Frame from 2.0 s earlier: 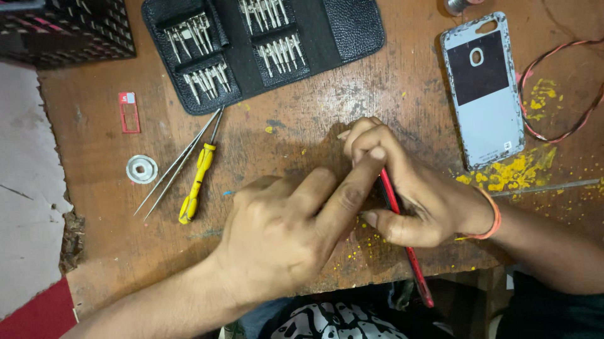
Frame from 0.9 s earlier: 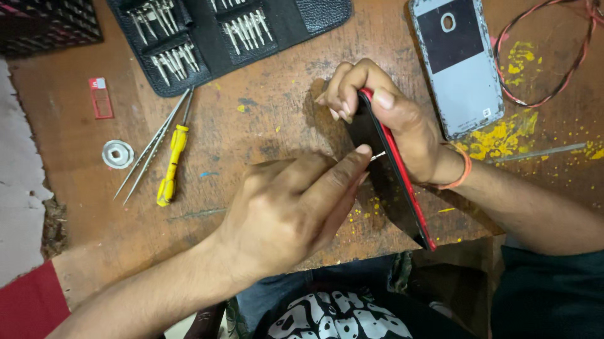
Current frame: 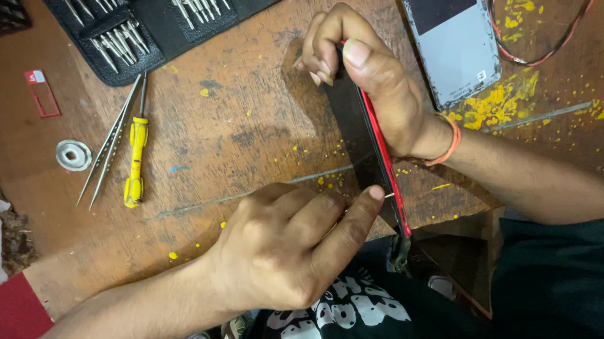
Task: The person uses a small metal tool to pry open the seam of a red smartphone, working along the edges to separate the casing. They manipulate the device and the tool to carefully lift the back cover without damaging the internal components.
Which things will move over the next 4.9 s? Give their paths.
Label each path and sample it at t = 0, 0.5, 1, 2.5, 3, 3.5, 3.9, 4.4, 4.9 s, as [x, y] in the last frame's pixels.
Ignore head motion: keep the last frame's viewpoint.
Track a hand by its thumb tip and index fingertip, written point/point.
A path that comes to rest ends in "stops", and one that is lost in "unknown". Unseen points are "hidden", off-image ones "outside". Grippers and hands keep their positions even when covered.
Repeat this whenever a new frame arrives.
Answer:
red smartphone: [368, 141] [364, 131] [365, 130] [380, 134] [379, 169] [383, 154] [377, 155] [371, 158] [365, 157]
copper-coloured precision screwdriver: [385, 197] [385, 220] [349, 222] [258, 71] [356, 64] stops
left hand: [349, 232]/[372, 194] [357, 245]/[377, 219] [352, 240]/[370, 211] [250, 116]/[240, 78] [394, 220]/[412, 210] [373, 147]/[356, 96] [340, 127]/[354, 98] [330, 119]/[352, 70] [328, 116]/[348, 63]
right hand: [355, 54]/[339, 79] [355, 43]/[340, 69] [356, 39]/[340, 67] [369, 30]/[348, 66] [432, 59]/[326, 28] [394, 119]/[393, 36] [370, 109]/[382, 79] [362, 112]/[376, 86] [362, 108]/[377, 82]

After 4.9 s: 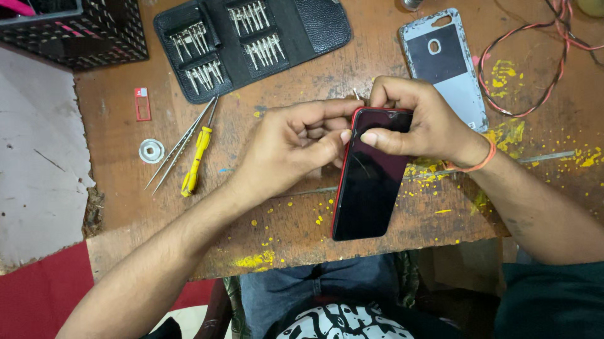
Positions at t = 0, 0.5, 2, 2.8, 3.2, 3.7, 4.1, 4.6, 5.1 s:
red smartphone: [371, 174] [370, 177] [394, 141] [390, 142] [385, 140] [382, 144] [380, 148] stops
left hand: [344, 136]/[359, 106] [344, 145]/[361, 110] [335, 129]/[350, 109] [346, 138]/[358, 94] [349, 139]/[355, 88] [343, 137]/[348, 98] [342, 139]/[346, 113] [335, 134]/[342, 106] [338, 132]/[346, 105]
right hand: [370, 140]/[381, 124] [369, 148]/[382, 127] [413, 112]/[400, 103] [414, 92]/[401, 97] [415, 90]/[398, 94] [403, 100]/[398, 103] stops

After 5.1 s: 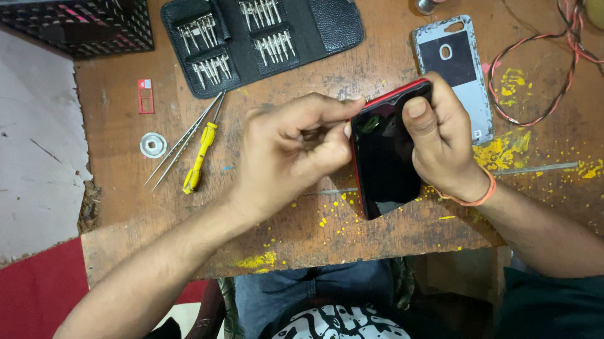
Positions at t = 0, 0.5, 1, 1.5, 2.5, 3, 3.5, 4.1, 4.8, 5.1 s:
red smartphone: [387, 153] [399, 158] [410, 160] [404, 158] [413, 193] [423, 193] [414, 190] [410, 193] [451, 152] [458, 117]
copper-coloured precision screwdriver: [376, 116] [376, 116] [376, 116] [376, 116] [376, 116] [376, 116] [376, 116] [376, 116] [376, 116] [376, 156]
left hand: [348, 135]/[357, 108] [355, 156]/[359, 143] [360, 174]/[369, 165] [352, 175]/[380, 129] [378, 186]/[392, 147] [373, 177]/[371, 158] [373, 183]/[363, 156] [360, 177]/[359, 154] [377, 166]/[356, 123] [395, 190]/[356, 146]
right hand: [414, 107]/[403, 112] [426, 126]/[408, 120] [436, 133]/[415, 126] [426, 135]/[412, 124] [396, 130]/[369, 139] [389, 116]/[366, 165] [364, 126]/[349, 162] [380, 120]/[364, 166] [449, 73]/[407, 109] [546, 80]/[494, 71]

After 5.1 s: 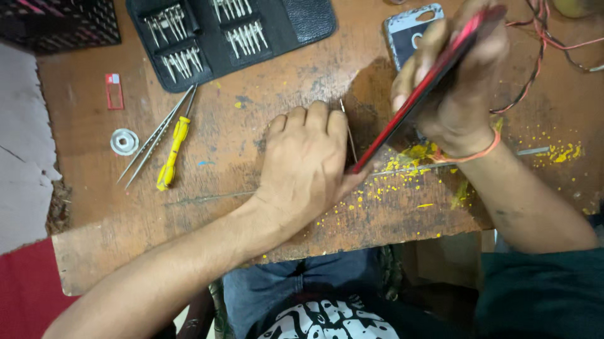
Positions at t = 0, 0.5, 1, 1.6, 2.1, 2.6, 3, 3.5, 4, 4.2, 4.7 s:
red smartphone: [425, 94] [422, 97] [438, 117] [430, 105] [376, 130] [351, 142] [351, 149] [363, 132] [363, 129] [363, 141] [365, 140]
copper-coloured precision screwdriver: [349, 135] [293, 67] [390, 102] [371, 100] [342, 86] [313, 73] stops
round metal disc: [124, 141] [124, 141] [124, 141] [124, 141] [124, 141] [124, 141] [95, 129] [325, 80] [330, 78] [332, 94] [333, 93]
left hand: [370, 169]/[331, 128] [299, 91]/[288, 65] [359, 141]/[382, 83] [343, 125]/[354, 63] [253, 94]/[245, 82] [94, 125]/[68, 113] [105, 127]/[72, 119] [324, 85]/[327, 59] [321, 101]/[323, 80] [325, 105]/[313, 62] [329, 101]/[318, 91]
right hand: [499, 53]/[455, 50] [470, 89]/[479, 64] [434, 133]/[466, 101] [436, 105]/[467, 80] [415, 84]/[418, 87] [366, 88]/[378, 101] [371, 89]/[381, 99] [410, 70]/[401, 82] [405, 77]/[400, 88] [404, 99]/[402, 99] [387, 118]/[411, 104]

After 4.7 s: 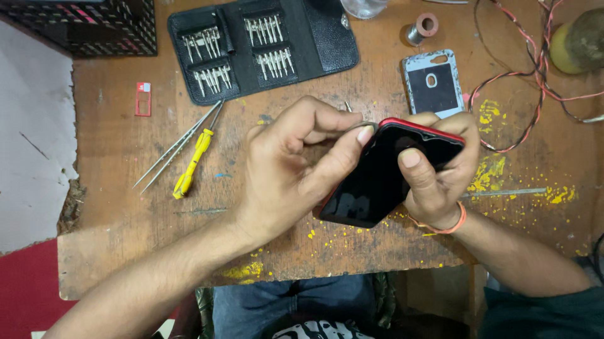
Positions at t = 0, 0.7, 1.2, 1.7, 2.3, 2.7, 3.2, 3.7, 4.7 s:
red smartphone: [385, 172] [412, 172] [406, 171] [421, 178] [435, 195] [442, 209] [440, 225] [419, 207] [408, 194]
round metal disc: [362, 127] [383, 141] [374, 136] [385, 157] hidden hidden hidden hidden hidden
left hand: [361, 135]/[351, 125] [379, 148]/[365, 146] [375, 146]/[358, 146] [381, 166]/[367, 155] [401, 211]/[407, 186] [410, 232]/[412, 219] [437, 257]/[428, 254] [385, 236]/[388, 216] [368, 195]/[371, 178]
right hand: [409, 154]/[431, 142] [391, 178]/[443, 162] [393, 170]/[441, 157] [403, 183]/[451, 163] [411, 210]/[442, 201] [416, 225]/[444, 213] [403, 230]/[414, 220] [384, 220]/[387, 190] [384, 212]/[379, 177]

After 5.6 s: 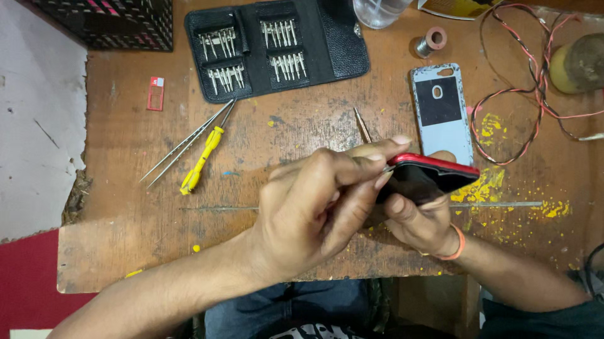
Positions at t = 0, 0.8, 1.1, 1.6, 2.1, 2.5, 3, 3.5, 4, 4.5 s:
red smartphone: [420, 182] [382, 183] [387, 172] [389, 170] [392, 169] [392, 176] [389, 196] [385, 191] [396, 149] [412, 137]
round metal disc: [387, 169] [368, 140] [369, 130] [362, 138] [363, 137] [353, 141] [333, 194] [345, 136] [354, 130] [355, 129]
left hand: [374, 177]/[365, 166] [367, 147]/[370, 114] [362, 142]/[369, 114] [369, 162]/[370, 119] [367, 165]/[369, 112] [354, 153]/[359, 141] [299, 203]/[333, 202] [347, 152]/[352, 139] [348, 141]/[354, 108] [355, 140]/[363, 112]
right hand: [396, 203]/[394, 166] [387, 182]/[378, 146] [395, 168]/[384, 135] [397, 164]/[388, 135] [411, 163]/[392, 134] [417, 163]/[374, 146] [413, 188]/[372, 186] [408, 180]/[370, 161] [429, 131]/[389, 125] [456, 116]/[411, 121]

